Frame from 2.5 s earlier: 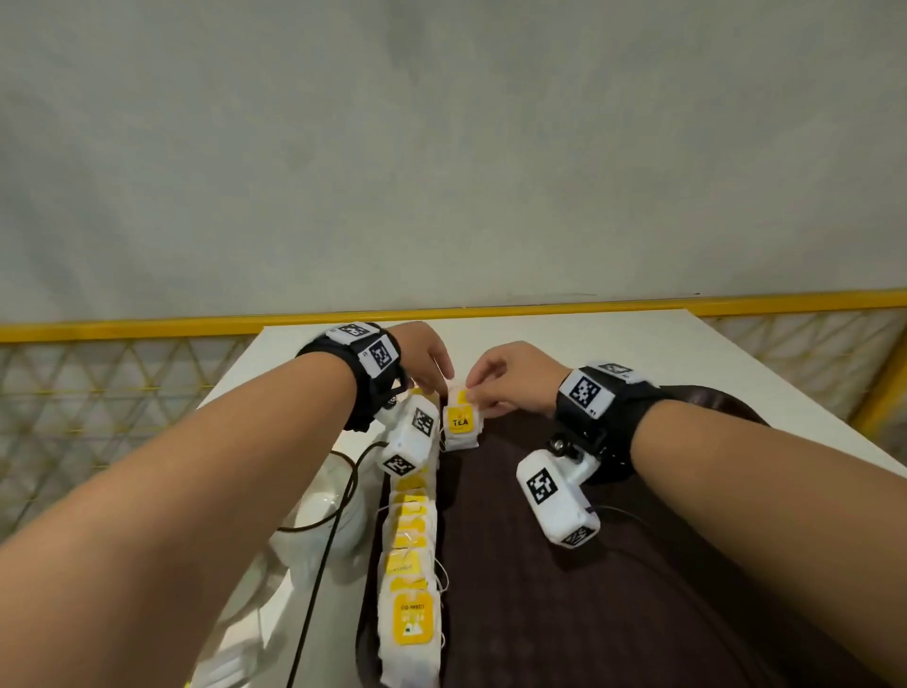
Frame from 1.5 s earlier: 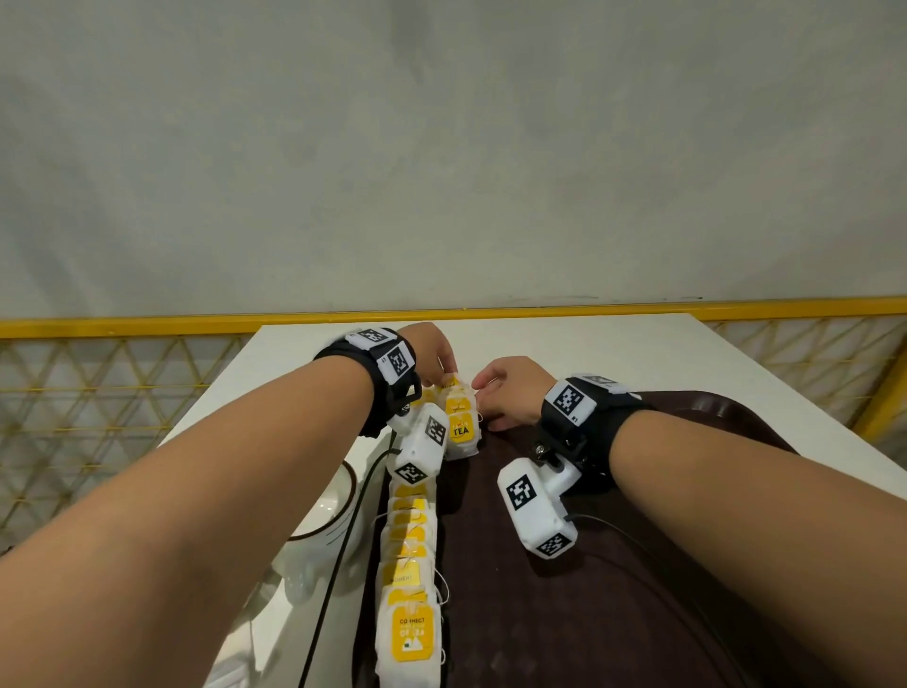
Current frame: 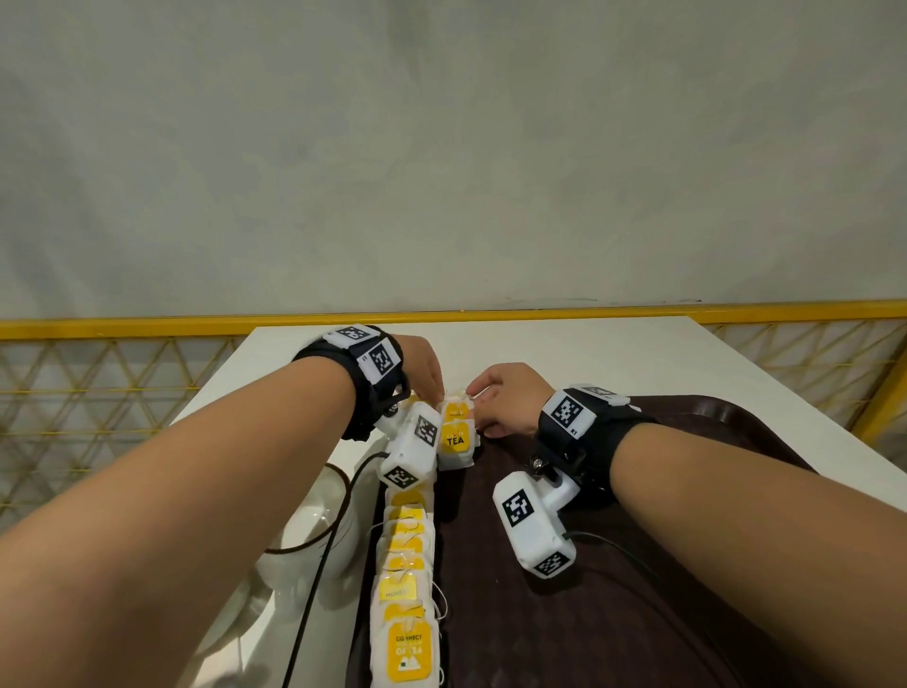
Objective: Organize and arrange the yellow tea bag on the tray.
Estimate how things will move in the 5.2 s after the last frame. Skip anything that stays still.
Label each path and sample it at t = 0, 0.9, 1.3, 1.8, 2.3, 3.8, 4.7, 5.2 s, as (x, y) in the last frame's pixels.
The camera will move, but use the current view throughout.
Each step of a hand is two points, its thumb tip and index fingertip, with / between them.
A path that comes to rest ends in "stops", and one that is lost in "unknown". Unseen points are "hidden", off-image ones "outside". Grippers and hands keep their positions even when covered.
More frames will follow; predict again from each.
small stack of yellow-tagged tea bags: (456, 430) (457, 445) (458, 444) (454, 454) (457, 439) (457, 435) (456, 433) (456, 425)
left hand: (440, 396)/(436, 394) (453, 411)/(432, 407) (436, 411)/(428, 410) (439, 448)/(457, 441) (445, 436)/(442, 428) (408, 380)/(402, 387) (439, 389)/(439, 385) (443, 394)/(447, 386)
right hand: (470, 422)/(465, 401) (478, 435)/(470, 420) (466, 459)/(477, 434) (475, 458)/(473, 436) (491, 456)/(489, 457) (466, 441)/(467, 437) (459, 465)/(472, 435) (464, 472)/(454, 465)

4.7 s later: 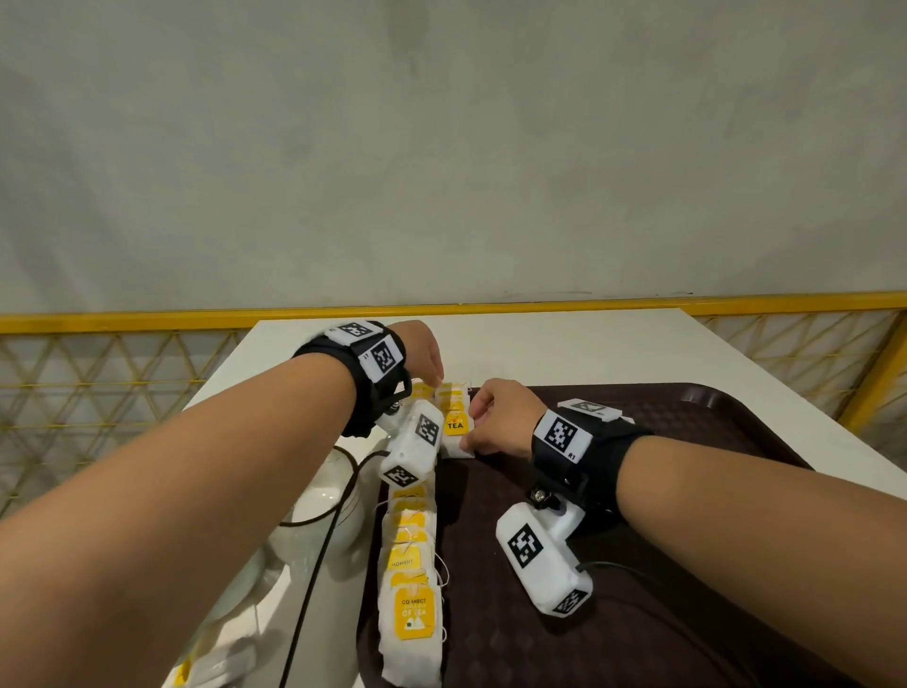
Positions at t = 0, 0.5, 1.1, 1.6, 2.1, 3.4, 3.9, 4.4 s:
left hand: (439, 377)/(439, 373) (443, 382)/(447, 375) (455, 315)/(472, 317) outside outside (522, 677)/(494, 682) (519, 677)/outside outside
right hand: (459, 449)/(471, 420) (463, 455)/(454, 449) (459, 413)/(446, 395) outside outside outside/(500, 671) (585, 683)/(552, 645) (569, 630)/(538, 629)

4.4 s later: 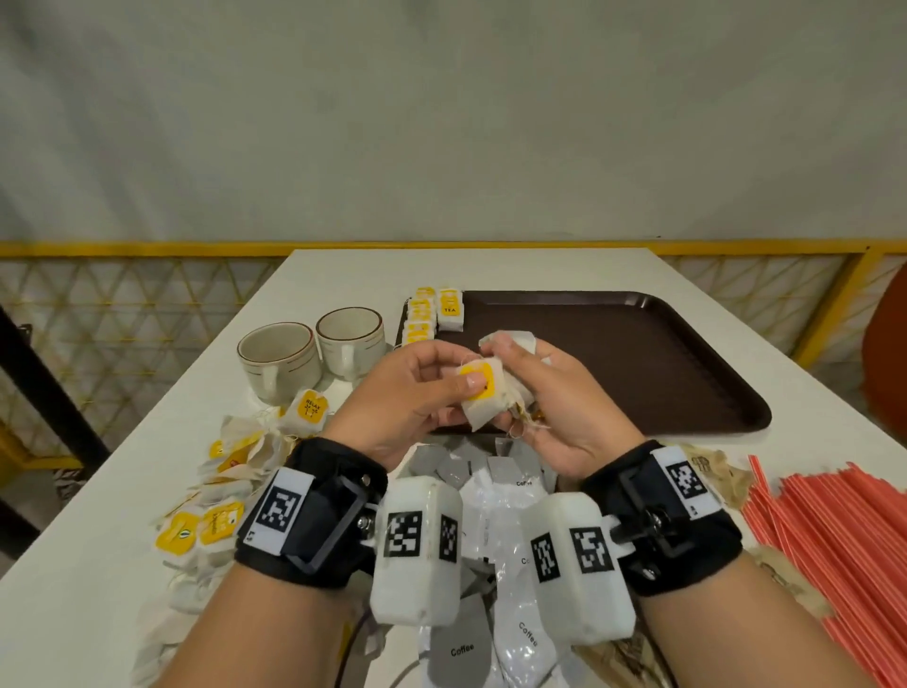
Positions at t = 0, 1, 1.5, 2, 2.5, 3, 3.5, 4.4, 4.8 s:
bunch of yellow-tagged tea bags: (495, 389) (502, 409) (469, 391) (483, 395) (476, 391) (469, 402) (481, 393) (504, 412) (496, 387)
left hand: (480, 378)/(480, 365) (484, 394)/(491, 379) (444, 366)/(455, 373) (449, 375)/(468, 367) (455, 379)/(443, 361) (454, 372)/(452, 359) (464, 367)/(471, 359) (495, 389)/(497, 390) (470, 374)/(475, 359)
right hand: (493, 334)/(480, 343) (473, 424)/(460, 418) (502, 363)/(497, 358) (489, 388)/(498, 389) (480, 387)/(483, 389) (469, 399)/(477, 400) (484, 383)/(497, 375) (487, 364)/(472, 352) (518, 333)/(495, 350)

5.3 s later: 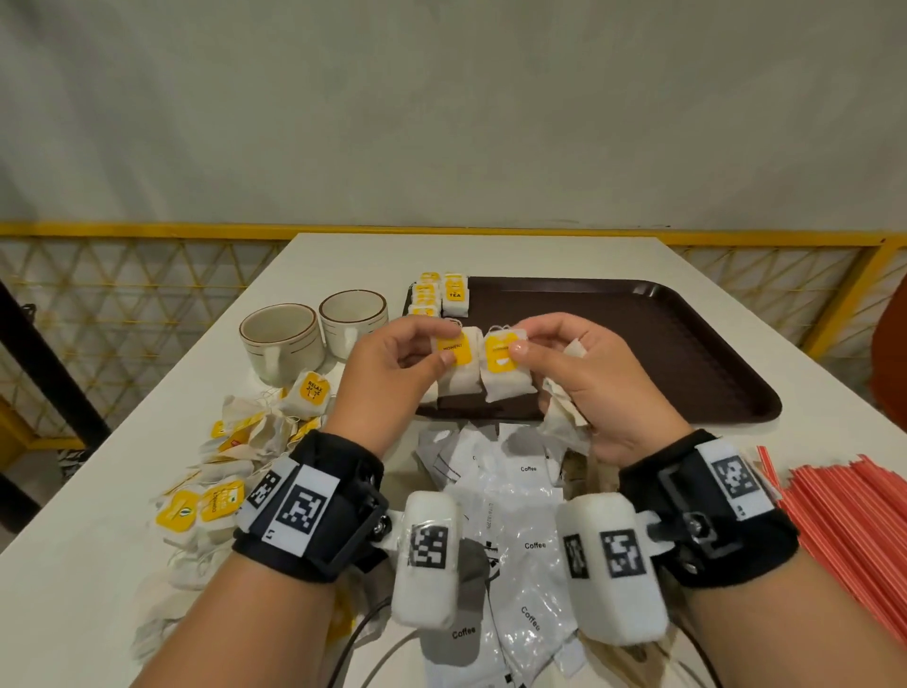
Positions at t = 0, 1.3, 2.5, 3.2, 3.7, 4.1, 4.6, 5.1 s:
bunch of yellow-tagged tea bags: (489, 365) (503, 387) (495, 364) (493, 372) (491, 386) (494, 380) (507, 392) (476, 374)
left hand: (451, 356)/(462, 330) (481, 363)/(484, 356) (469, 358)/(466, 368) (467, 361)/(476, 363) (481, 370)/(474, 362) (474, 360)/(474, 353) (508, 367)/(509, 386) (460, 355)/(461, 374)
right hand: (511, 347)/(508, 333) (495, 355)/(495, 355) (525, 328)/(520, 333) (509, 349)/(509, 340) (490, 362)/(493, 337) (483, 362)/(488, 332) (514, 350)/(499, 329) (524, 351)/(518, 335)

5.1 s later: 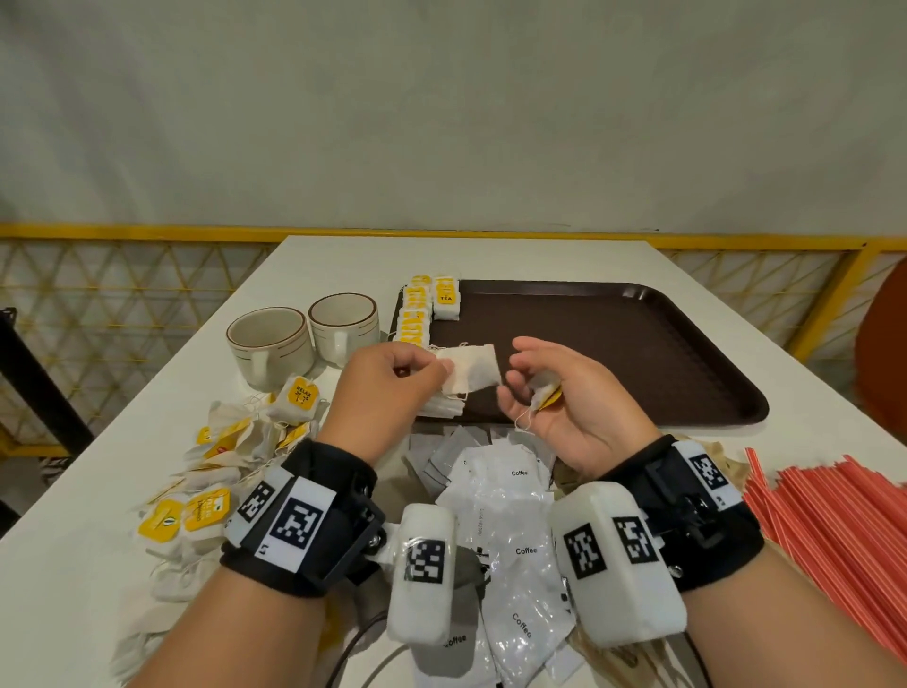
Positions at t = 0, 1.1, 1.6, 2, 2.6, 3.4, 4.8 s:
bunch of yellow-tagged tea bags: (466, 377) (475, 358) (477, 381) (498, 389) (492, 378) (473, 362) (453, 329)
left hand: (450, 359)/(451, 378) (448, 361)/(439, 347) (464, 361)/(465, 352) (475, 371)/(500, 371) (484, 369)/(488, 370) (441, 359)/(466, 350) (446, 304)/(451, 295)
right hand: (514, 354)/(508, 338) (504, 344)/(502, 345) (488, 367)/(497, 373) (501, 352)/(498, 353) (490, 377)/(502, 343) (502, 314)/(506, 307) (454, 312)/(450, 306)

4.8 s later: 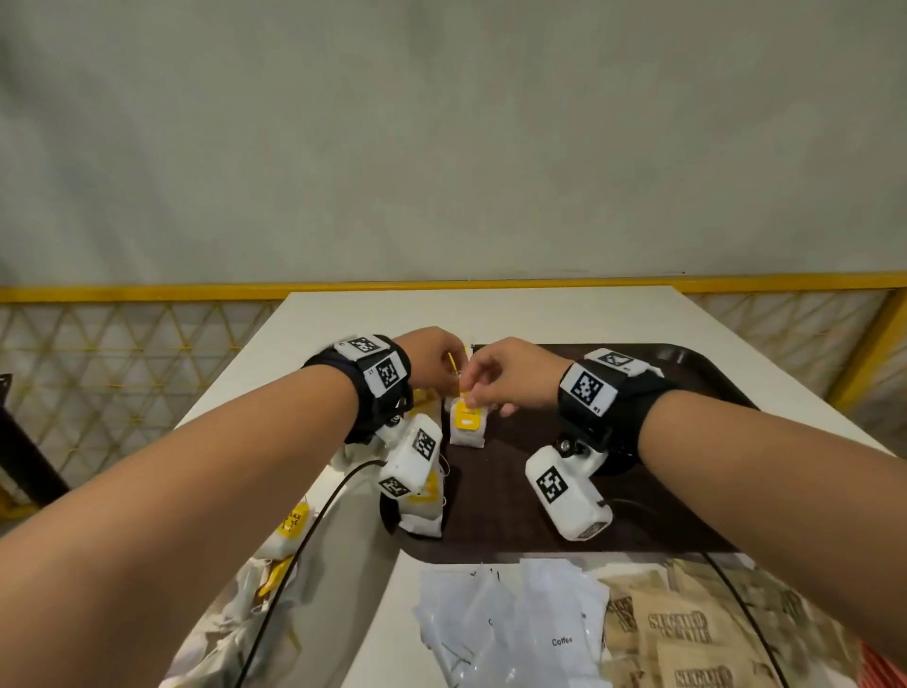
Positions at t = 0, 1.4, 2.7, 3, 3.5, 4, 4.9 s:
left hand: (459, 385)/(464, 372) (455, 378)/(443, 372) (449, 390)/(435, 384) (444, 399)/(432, 395) (460, 399)/(439, 399) (446, 406)/(439, 397) (441, 392)/(435, 378)
right hand: (469, 398)/(465, 392) (487, 397)/(473, 386) (500, 437)/(482, 421) (474, 435)/(476, 429) (473, 427)/(472, 411) (471, 449)/(455, 447) (476, 416)/(471, 406)

